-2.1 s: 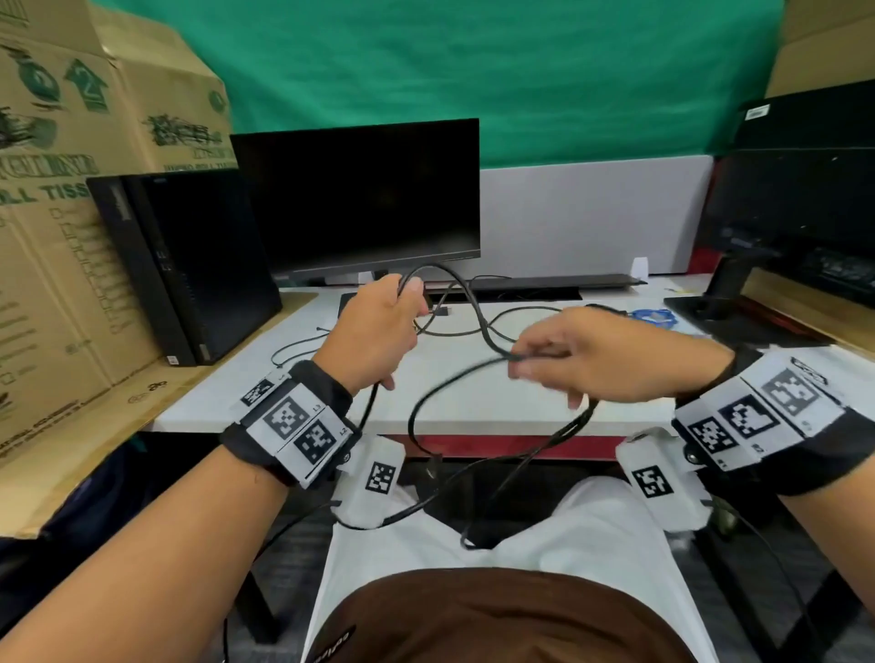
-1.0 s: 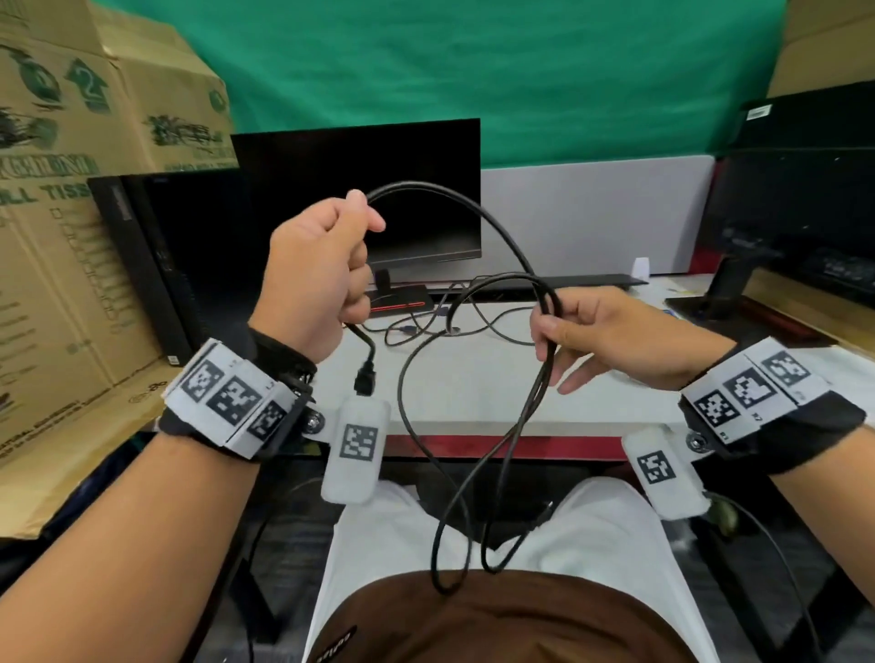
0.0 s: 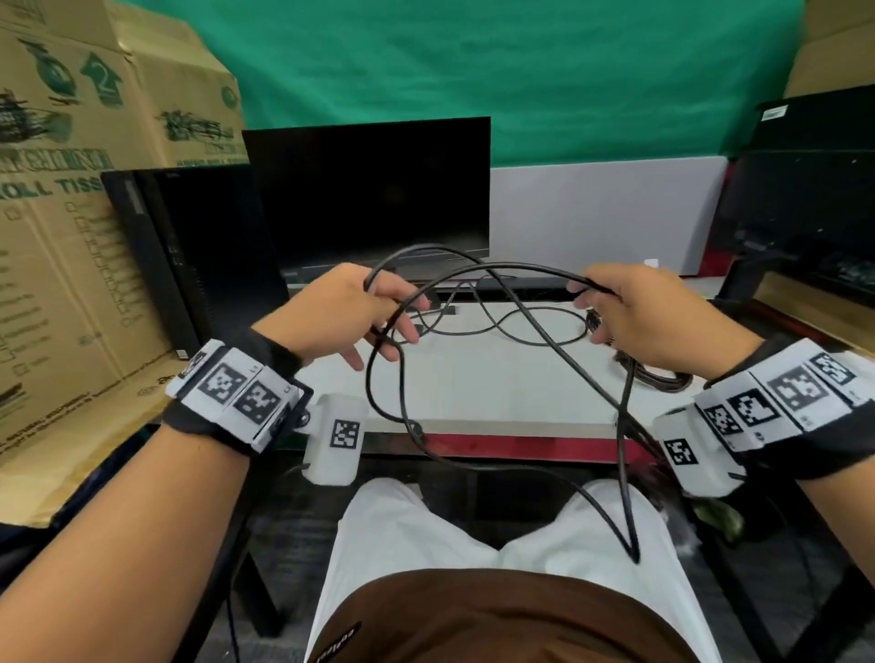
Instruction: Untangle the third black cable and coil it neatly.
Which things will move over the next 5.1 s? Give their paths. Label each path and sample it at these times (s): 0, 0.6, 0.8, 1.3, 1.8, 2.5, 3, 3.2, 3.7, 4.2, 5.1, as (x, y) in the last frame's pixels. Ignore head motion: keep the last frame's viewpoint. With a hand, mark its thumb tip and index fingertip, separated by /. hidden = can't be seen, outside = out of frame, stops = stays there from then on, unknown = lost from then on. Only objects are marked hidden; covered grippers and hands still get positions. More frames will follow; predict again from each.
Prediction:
black HDMI cable: (547, 349) (543, 400) (552, 410) (564, 450) (561, 454) (524, 444) (548, 438) (512, 296) (518, 313) (484, 287) (472, 321)
left hand: (392, 305)/(430, 302) (405, 337)/(438, 338) (428, 350)/(463, 354) (395, 408)/(400, 330) (480, 284)/(453, 342) (444, 240)/(468, 269) (465, 271)/(468, 330) (477, 254)/(509, 359) (501, 269)/(484, 338) (443, 218)/(470, 284) (373, 218)/(388, 272)
right hand: (592, 294)/(579, 304) (551, 274)/(567, 250) (517, 315)/(520, 267) (657, 171)/(655, 203) (621, 200)/(610, 216) (504, 405)/(489, 382) (489, 322)/(496, 352) (536, 268)/(526, 314) (552, 241)/(540, 282) (522, 377)/(511, 302) (470, 379)/(473, 366)

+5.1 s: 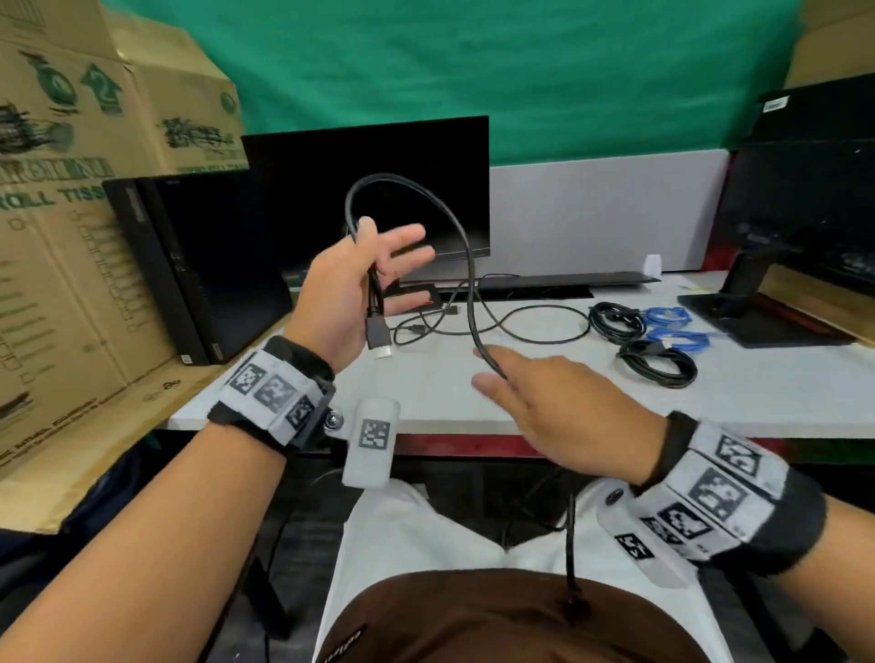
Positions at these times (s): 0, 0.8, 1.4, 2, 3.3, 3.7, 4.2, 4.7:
black HDMI cable: (473, 321) (463, 424) (532, 323) (497, 340) (528, 351) (467, 382) (532, 353) (482, 298)
left hand: (372, 221)/(388, 274) (457, 308)/(461, 329) (505, 267)/(504, 340) (490, 233)/(491, 295) (498, 261)/(475, 332) (479, 253)/(495, 269) (508, 310)/(451, 382) (502, 334)/(433, 358)
right hand: (472, 380)/(475, 367) (452, 453)/(525, 460) (555, 240)/(523, 287) (513, 352)/(485, 339) (529, 294)/(502, 310) (462, 420)/(487, 438) (539, 258)/(560, 312) (553, 347)/(541, 258)

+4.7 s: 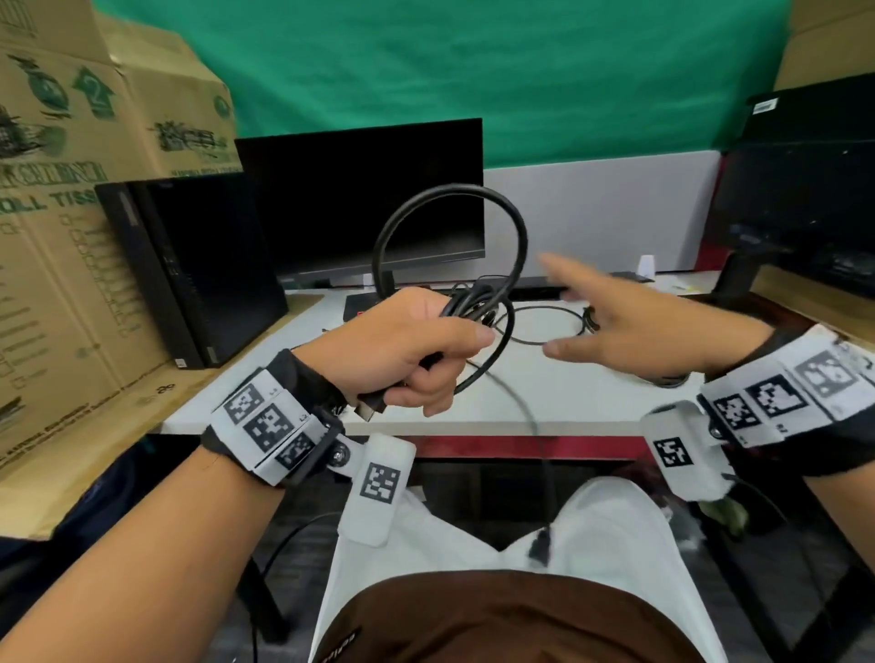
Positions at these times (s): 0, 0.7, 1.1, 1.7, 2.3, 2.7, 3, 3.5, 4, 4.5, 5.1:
black HDMI cable: (472, 301) (589, 420) (462, 315) (469, 330) (511, 371) (485, 352) (474, 347) (499, 362) (489, 334) (507, 348) (483, 324)
left hand: (492, 336)/(424, 361) (592, 445)/(518, 443) (479, 268)/(453, 315) (501, 329)/(470, 367) (517, 366)/(475, 387) (500, 345)/(448, 379) (490, 317)/(451, 360) (490, 315)/(468, 367) (479, 284)/(498, 297) (490, 294)/(512, 309) (452, 276)/(484, 304)
right hand: (545, 348)/(532, 260) (492, 293)/(462, 252) (483, 398)/(493, 405) (501, 345)/(507, 350) (531, 309)/(473, 317) (526, 344)/(540, 365) (530, 373)/(524, 379) (488, 389)/(459, 367) (496, 320)/(482, 334) (506, 330)/(505, 314) (512, 315)/(516, 295)

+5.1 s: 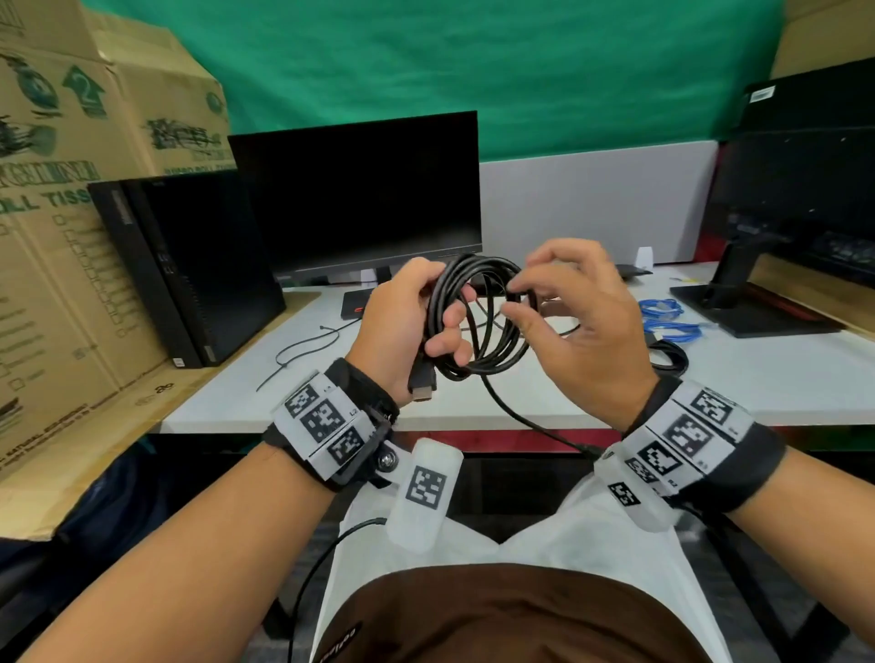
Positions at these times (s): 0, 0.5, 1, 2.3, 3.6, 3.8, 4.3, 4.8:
black HDMI cable: (479, 317) (476, 322) (470, 338) (507, 334) (467, 307) (462, 313) (446, 308) (491, 295)
left hand: (447, 269)/(479, 296) (481, 278)/(478, 306) (481, 313)/(466, 334) (504, 317)/(497, 286) (470, 279)/(485, 253) (465, 290)/(477, 268) (443, 280)/(454, 265) (469, 305)/(444, 270)
right hand: (507, 308)/(511, 287) (518, 290)/(554, 349) (503, 294)/(550, 332) (504, 309)/(490, 310) (478, 324)/(506, 362) (475, 342)/(536, 374) (492, 311)/(553, 340) (514, 304)/(520, 305)

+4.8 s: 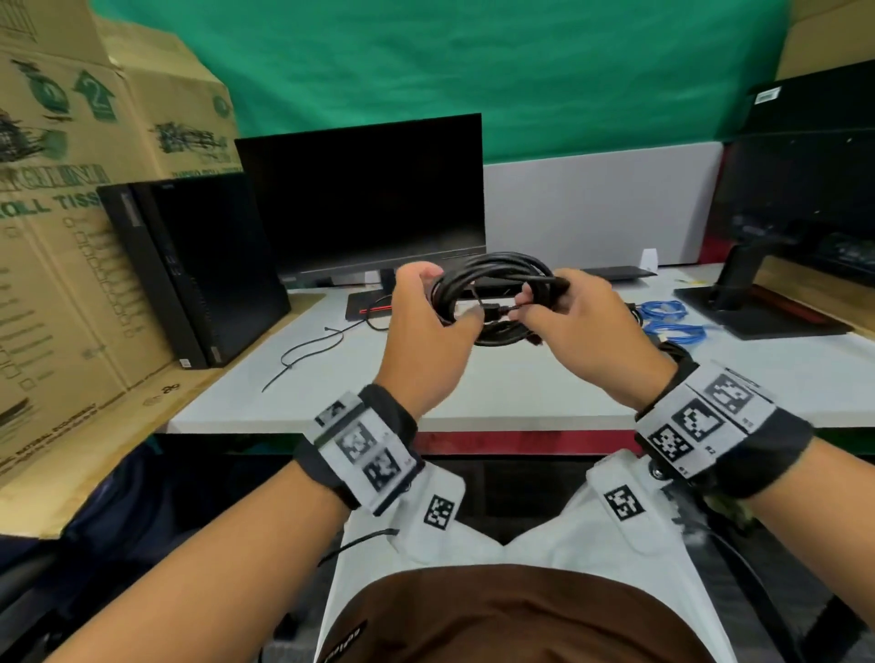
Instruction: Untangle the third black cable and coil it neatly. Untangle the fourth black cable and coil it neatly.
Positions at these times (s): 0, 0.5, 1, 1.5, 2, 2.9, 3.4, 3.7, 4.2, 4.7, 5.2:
black HDMI cable: (495, 297) (508, 338) (500, 355) (498, 357) (500, 356) (503, 332) (517, 371) (522, 379) (488, 365) (530, 387) (537, 352)
left hand: (474, 306)/(448, 271) (491, 303)/(491, 242) (472, 314)/(467, 307) (500, 327)/(502, 335) (501, 301)/(508, 326) (495, 292)/(491, 296) (491, 281)/(482, 366) (486, 283)/(495, 380) (465, 301)/(466, 345) (511, 314)/(505, 377) (511, 335)/(501, 358)
right hand: (518, 305)/(524, 306) (525, 323)/(516, 275) (508, 334)/(519, 265) (493, 351)/(479, 314) (494, 317)/(472, 281) (522, 265)/(506, 295) (514, 261)/(557, 352) (513, 269)/(544, 368) (502, 317)/(489, 355) (556, 317)/(541, 375) (566, 318)/(548, 354)

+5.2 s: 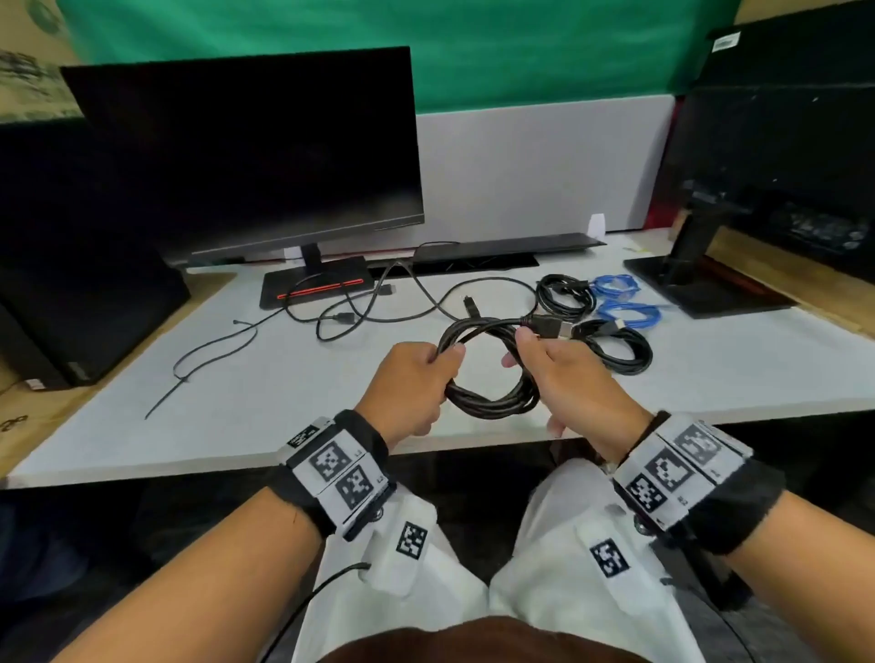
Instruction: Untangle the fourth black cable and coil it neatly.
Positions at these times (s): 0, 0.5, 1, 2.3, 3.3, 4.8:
black HDMI cable: (489, 366) (522, 295) (514, 335) stops
black HDMI cable: (427, 303) (427, 303) (433, 295) (427, 181) (479, 470) (477, 494)
left hand: (457, 344)/(446, 374) (495, 305)/(491, 316) (423, 284)/(414, 252) (418, 193)/(408, 206) (377, 378)/(323, 381) (385, 325)/(424, 396)
right hand: (522, 324)/(502, 366) (530, 298)/(549, 296) (518, 302)/(524, 308) (440, 149)/(434, 198) (598, 431)/(615, 417) (583, 227)/(563, 241)

